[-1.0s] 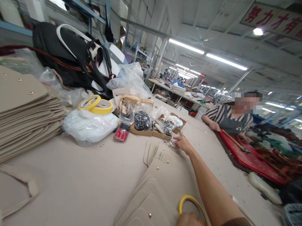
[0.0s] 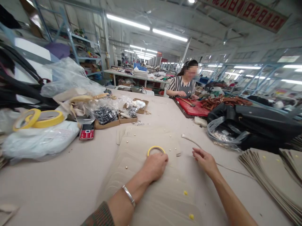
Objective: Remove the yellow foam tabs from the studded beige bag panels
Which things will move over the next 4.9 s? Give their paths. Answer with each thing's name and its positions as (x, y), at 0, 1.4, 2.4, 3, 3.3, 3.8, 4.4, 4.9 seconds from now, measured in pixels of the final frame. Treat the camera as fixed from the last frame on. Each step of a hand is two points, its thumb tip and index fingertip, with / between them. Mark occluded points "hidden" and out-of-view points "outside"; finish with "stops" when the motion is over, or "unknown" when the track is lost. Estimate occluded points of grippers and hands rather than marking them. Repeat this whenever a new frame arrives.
yellow tape roll: (156, 154) (162, 153) (155, 154) (155, 154) (154, 155) (160, 152) (161, 153) (162, 151)
left hand: (165, 162)/(166, 163) (170, 160)/(172, 151) (164, 161)/(165, 162) (163, 161)/(165, 162) (162, 160)/(164, 162) (169, 155)/(172, 147) (171, 157)/(171, 158) (170, 154)/(171, 158)
right hand: (194, 152)/(191, 149) (176, 158)/(172, 156) (172, 149)/(173, 152) (172, 150)/(172, 148) (170, 152)/(169, 153) (174, 156)/(171, 154) (174, 156)/(171, 158) (172, 152)/(173, 157)

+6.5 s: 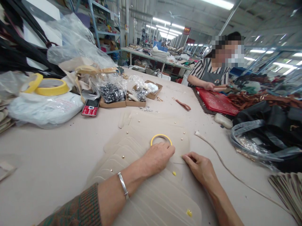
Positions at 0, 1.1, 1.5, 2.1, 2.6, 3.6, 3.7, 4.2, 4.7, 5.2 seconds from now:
yellow tape roll: (161, 143) (167, 147) (170, 146) (161, 144) (161, 145) (166, 147) (165, 147) (162, 140) stops
left hand: (168, 153)/(170, 155) (176, 156)/(176, 157) (179, 156)/(177, 160) (169, 154)/(170, 155) (168, 155)/(170, 156) (175, 155)/(176, 156) (175, 154)/(175, 156) (171, 150)/(171, 152) (168, 151)/(169, 152) (170, 150)/(171, 152)
right hand: (184, 155)/(184, 160) (183, 157)/(179, 160) (182, 151)/(183, 155) (180, 149)/(180, 152) (183, 151)/(180, 151) (182, 156)/(178, 158) (182, 156)/(178, 158) (188, 148)/(188, 150) (184, 150)/(184, 151) (184, 152)/(183, 154)

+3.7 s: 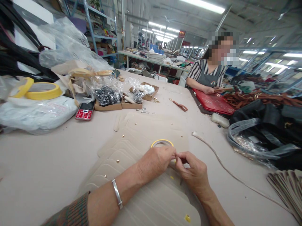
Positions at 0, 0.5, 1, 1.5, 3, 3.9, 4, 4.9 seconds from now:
yellow tape roll: (162, 149) (159, 143) (158, 143) (158, 144) (172, 143) (173, 147) (166, 142) (154, 141)
left hand: (172, 157)/(173, 159) (168, 153)/(168, 154) (165, 154)/(167, 155) (167, 153)/(168, 155) (184, 156)/(185, 153) (180, 153)/(179, 156) (174, 150)/(174, 152) (162, 151)/(163, 152)
right hand: (179, 158)/(175, 160) (185, 149)/(185, 152) (181, 151)/(182, 152) (182, 153)/(181, 156) (187, 155)/(182, 155) (186, 147)/(187, 151) (188, 147)/(188, 150) (180, 151)/(180, 151)

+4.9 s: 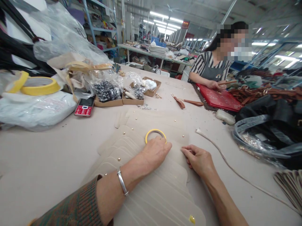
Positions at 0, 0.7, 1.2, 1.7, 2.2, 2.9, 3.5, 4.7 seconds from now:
yellow tape roll: (156, 139) (160, 132) (155, 135) (163, 137) (166, 142) (167, 143) (163, 144) (162, 142)
left hand: (165, 149)/(166, 150) (167, 142)/(168, 143) (163, 143)/(165, 144) (171, 147)/(173, 148) (178, 155)/(181, 146) (179, 152)/(177, 156) (173, 155)/(173, 157) (172, 151)/(173, 153)
right hand: (183, 150)/(183, 149) (183, 153)/(181, 157) (186, 150)/(184, 151) (188, 146)/(186, 147) (183, 154)/(178, 153) (182, 149)/(182, 154) (181, 158)/(185, 163) (180, 159)/(178, 162)

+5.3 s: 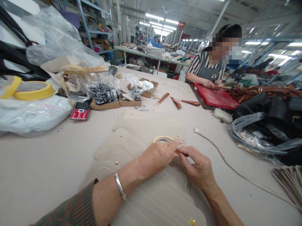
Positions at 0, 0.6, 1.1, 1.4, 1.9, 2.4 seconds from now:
yellow tape roll: (164, 145) (165, 143) (161, 142) (160, 143) (161, 138) (155, 131)
left hand: (178, 155)/(182, 143) (176, 153)/(176, 155) (170, 153)/(171, 154) (170, 153)/(171, 154) (170, 148)/(171, 147) (163, 137)/(166, 138)
right hand: (182, 155)/(176, 152) (180, 150)/(180, 154) (179, 148)/(179, 152) (179, 147)/(178, 149) (179, 147)/(178, 148) (178, 161)/(178, 165)

